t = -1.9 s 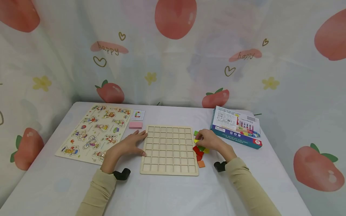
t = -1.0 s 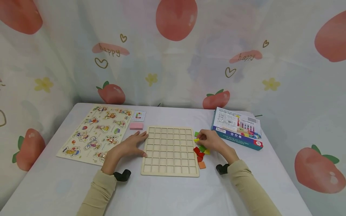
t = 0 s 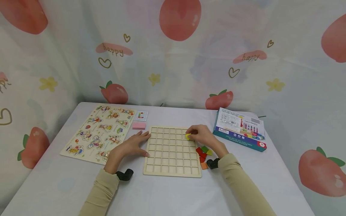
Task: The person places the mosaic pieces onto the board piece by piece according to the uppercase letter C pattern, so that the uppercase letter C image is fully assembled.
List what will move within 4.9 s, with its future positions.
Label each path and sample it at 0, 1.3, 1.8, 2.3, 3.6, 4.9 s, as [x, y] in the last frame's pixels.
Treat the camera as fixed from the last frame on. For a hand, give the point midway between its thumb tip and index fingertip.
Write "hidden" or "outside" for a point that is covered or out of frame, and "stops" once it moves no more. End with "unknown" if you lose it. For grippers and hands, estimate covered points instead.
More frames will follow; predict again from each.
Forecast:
yellow mosaic piece: [188, 137] [178, 137] stops
green square mosaic piece: hidden hidden hidden hidden [199, 135] [184, 133]
right hand: [193, 135] [183, 134] [187, 133] [199, 134] [205, 132] [190, 132]

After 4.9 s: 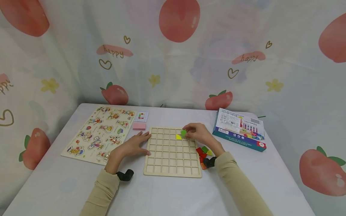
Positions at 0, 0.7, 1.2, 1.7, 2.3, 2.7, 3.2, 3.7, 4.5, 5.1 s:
green square mosaic piece: [184, 133] [175, 135] [172, 135] stops
right hand: [190, 132] [182, 134] [178, 134] [177, 135] [180, 134] [187, 135] [197, 140] [206, 144] [215, 151] [215, 149]

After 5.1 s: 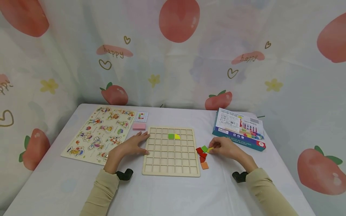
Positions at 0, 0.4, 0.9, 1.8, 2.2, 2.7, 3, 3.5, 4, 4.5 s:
yellow mosaic piece: [210, 149] [205, 145] [192, 140] [173, 134] [167, 135] stops
right hand: [215, 149] [209, 143] [198, 137] [179, 132] [173, 133] [171, 134] [170, 134] [177, 133] [188, 136] [200, 142]

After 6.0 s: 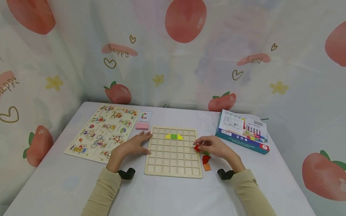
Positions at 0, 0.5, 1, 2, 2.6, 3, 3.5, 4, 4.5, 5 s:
red square mosaic piece: [197, 148] [187, 144] [180, 141] [184, 141] [199, 143] [201, 144] [200, 145] hidden hidden hidden
right hand: [202, 145] [194, 143] [186, 140] [191, 140] [206, 142] [208, 144] [199, 139] [188, 136] [180, 136] [180, 136]

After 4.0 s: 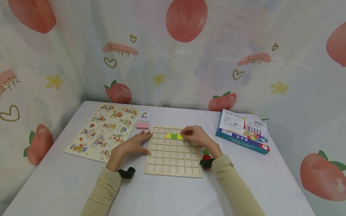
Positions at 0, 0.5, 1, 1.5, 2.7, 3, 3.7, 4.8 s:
green square mosaic piece: [174, 136] [173, 136] [174, 136] [173, 136] [168, 141] stops
right hand: [188, 136] [180, 136] [180, 135] [179, 134] [175, 141] [175, 142] [190, 139] [206, 143]

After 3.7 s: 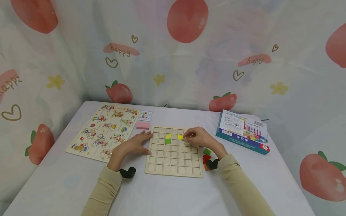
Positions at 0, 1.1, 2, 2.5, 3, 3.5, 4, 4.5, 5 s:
red square mosaic piece: hidden [201, 143] [196, 139] [186, 136] [175, 142] [175, 142] [175, 141] [175, 137] [174, 136]
right hand: [190, 139] [207, 143] [201, 138] [193, 134] [187, 135] [181, 140] [181, 141] [181, 138] [181, 136]

